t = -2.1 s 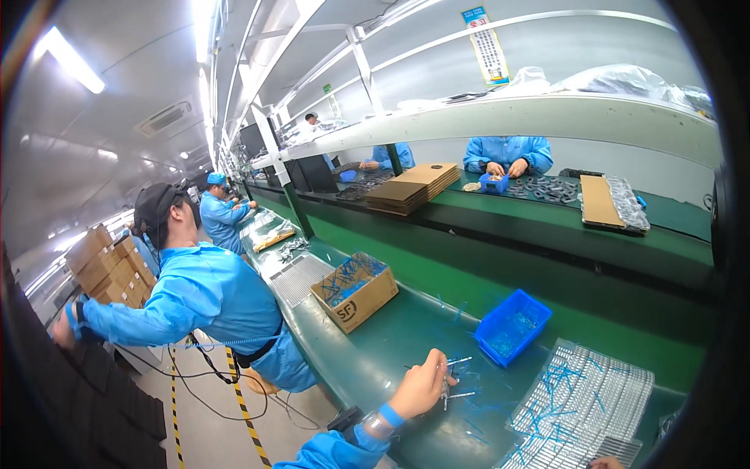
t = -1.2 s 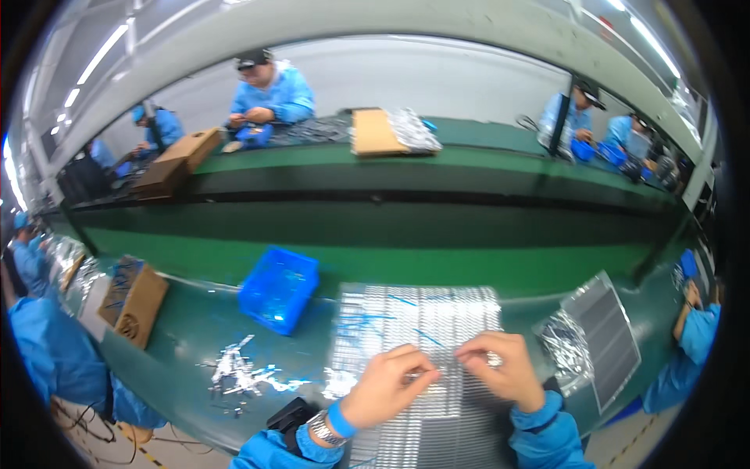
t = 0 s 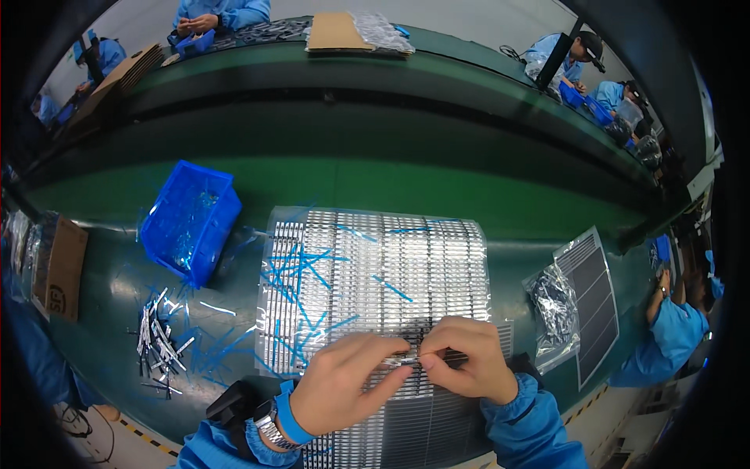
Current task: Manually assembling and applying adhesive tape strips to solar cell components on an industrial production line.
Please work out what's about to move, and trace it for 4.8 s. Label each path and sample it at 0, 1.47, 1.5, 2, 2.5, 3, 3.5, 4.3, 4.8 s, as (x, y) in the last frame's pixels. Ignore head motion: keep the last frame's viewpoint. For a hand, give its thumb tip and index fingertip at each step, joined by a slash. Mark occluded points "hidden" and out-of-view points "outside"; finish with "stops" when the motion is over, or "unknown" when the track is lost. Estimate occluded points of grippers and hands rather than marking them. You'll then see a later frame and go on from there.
thin silver and black strip: (410, 356) (409, 346) (409, 346) (416, 340) (423, 330) (402, 353) (401, 356) hidden hidden
thin silver and black strip: hidden hidden hidden (390, 337) (349, 315) stops
left hand: (409, 373)/(405, 349) (389, 355)/(392, 342) (386, 353)/(393, 341) (378, 346)/(391, 324) (349, 332)/(350, 312) (395, 363)/(389, 356) (395, 363)/(389, 357) (339, 385)/(341, 382) (328, 350)/(328, 349)
right hand: (420, 359)/(423, 355) (431, 350)/(435, 348) (432, 349)/(435, 347) (438, 343)/(441, 339) (443, 331)/(445, 331) (413, 357)/(411, 347) (412, 357)/(410, 349) (361, 377)/(353, 366) (385, 360)/(379, 348)

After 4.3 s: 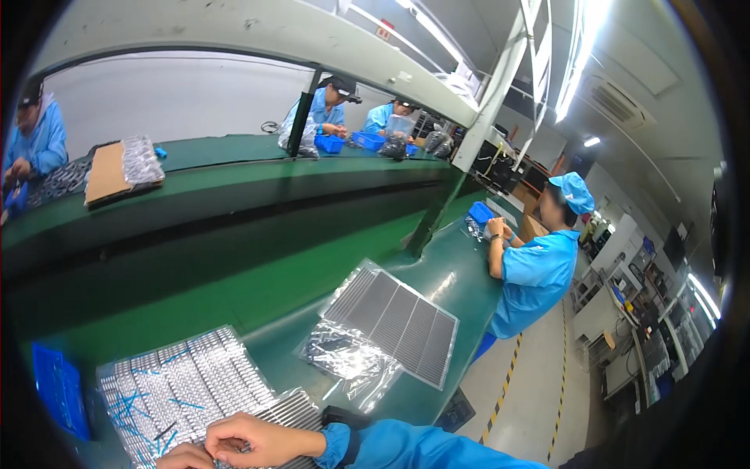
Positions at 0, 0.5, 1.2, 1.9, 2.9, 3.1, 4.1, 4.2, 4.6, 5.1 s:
thin silver and black strip: hidden hidden hidden (226, 406) (261, 447) (283, 453) outside outside outside outside
left hand: outside (193, 464)/(194, 464) (290, 395)/(285, 393) unknown
right hand: outside/(211, 468) (211, 456)/(204, 449) (355, 382)/(355, 374) (241, 402)/(238, 395) (276, 433)/(270, 426) (309, 444)/(305, 438) outside stops

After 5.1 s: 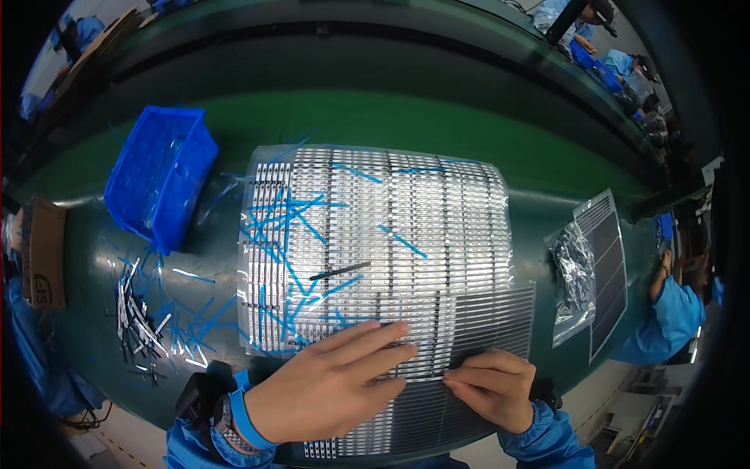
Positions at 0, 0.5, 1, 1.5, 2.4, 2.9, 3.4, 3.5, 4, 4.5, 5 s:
thin silver and black strip: (340, 271) (340, 271) (340, 271) (340, 271) (343, 267) (361, 265) (363, 261) (374, 263) (399, 316) (409, 349) (407, 345)
left hand: (385, 407)/(389, 391) (389, 412)/(403, 390) (405, 421)/(424, 386) (406, 399)/(425, 373) (329, 271)/(325, 273) (332, 270)/(330, 270) (340, 274)/(333, 255) (345, 284)/(331, 253) (390, 347)/(387, 337) (404, 357)/(399, 349) (397, 354)/(395, 345)
right hand: (445, 385)/(448, 375) (443, 384)/(445, 373) (448, 380)/(447, 368) (443, 371)/(454, 358) (445, 374)/(451, 355) (377, 277)/(381, 258) (390, 268)/(395, 261) (402, 276)/(406, 272) (419, 333)/(404, 311) (411, 346)/(415, 336) (415, 348)/(414, 337)

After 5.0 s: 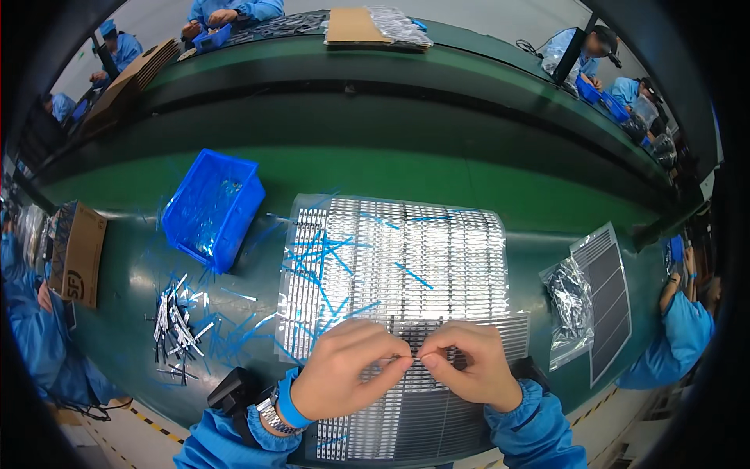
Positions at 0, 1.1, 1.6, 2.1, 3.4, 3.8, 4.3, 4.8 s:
thin silver and black strip: (414, 358) (415, 347) (411, 354) (430, 317) (424, 399) stops
left hand: (405, 365)/(404, 357) (390, 364)/(389, 363) (391, 365)/(389, 365) (207, 344)/(195, 337) (390, 413)/(393, 398) (390, 413)/(396, 402) stops
right hand: (421, 361)/(421, 352) (440, 345)/(436, 329) (428, 353)/(430, 343) (456, 319)/(461, 316) (448, 399)/(453, 391) stops

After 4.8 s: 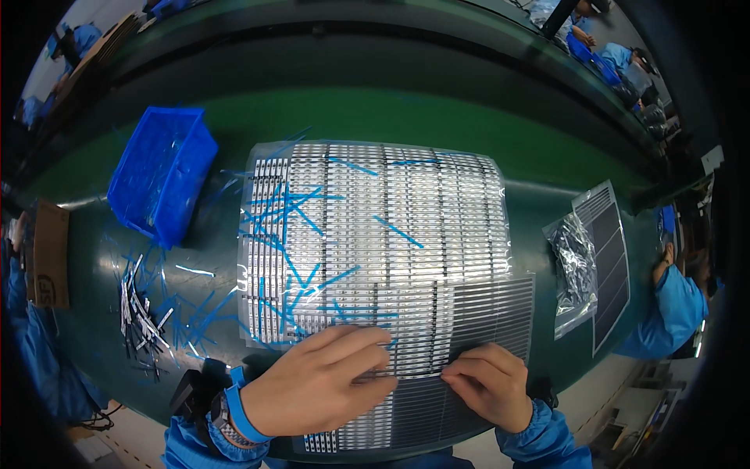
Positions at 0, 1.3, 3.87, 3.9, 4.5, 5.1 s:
thin silver and black strip: hidden hidden hidden hidden (149, 303) (377, 409)
bunch of silver and black strips: (144, 319) (144, 319) (169, 345) (176, 332) stops
left hand: (382, 404)/(392, 387) (392, 414)/(420, 383) (143, 314)/(134, 309) (143, 312)/(135, 306) (136, 300)/(135, 300) (340, 408)/(332, 402)
right hand: (443, 379)/(447, 368) (444, 374)/(450, 362) (446, 359)/(457, 348) (446, 358)/(458, 348) (441, 385)/(454, 373) (404, 422)/(398, 401)

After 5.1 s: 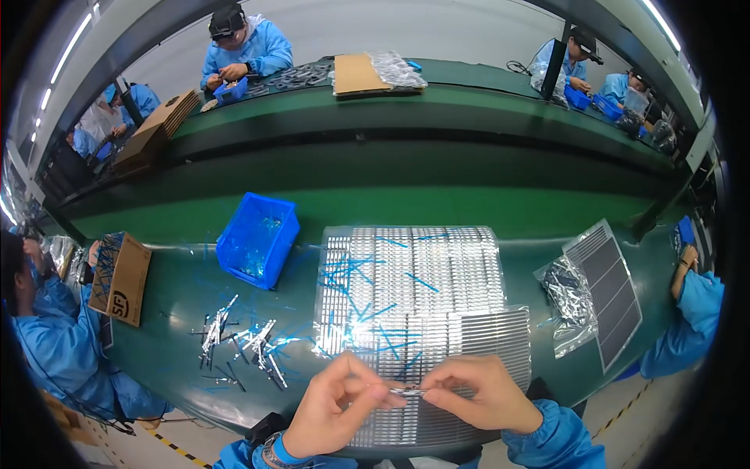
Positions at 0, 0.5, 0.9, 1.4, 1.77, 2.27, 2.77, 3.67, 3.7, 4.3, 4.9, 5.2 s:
thin silver and black strip: (405, 392) (411, 400) (423, 388) (440, 382) (442, 363) (450, 371) (448, 351) (443, 340) (445, 335) (463, 349) (442, 390) (443, 390)
left hand: (380, 389)/(375, 386) (379, 395)/(372, 386) (292, 356)/(283, 356) (433, 391)/(432, 377) (437, 368)/(436, 365) (438, 380)/(440, 376) (429, 365)/(427, 363) (415, 349)/(411, 349) (403, 342)/(399, 341) (251, 292)/(238, 244) (411, 399)/(414, 388) (409, 400)/(413, 391)
right hand: (424, 403)/(420, 388) (430, 403)/(424, 399) (444, 392)/(445, 388) (443, 384)/(444, 378) (448, 364)/(446, 360) (452, 363)/(451, 363) (465, 350)/(463, 338) (461, 345)/(463, 339) (468, 339)/(470, 334) (480, 349)/(485, 343) (466, 392)/(468, 384) (467, 394)/(468, 386)

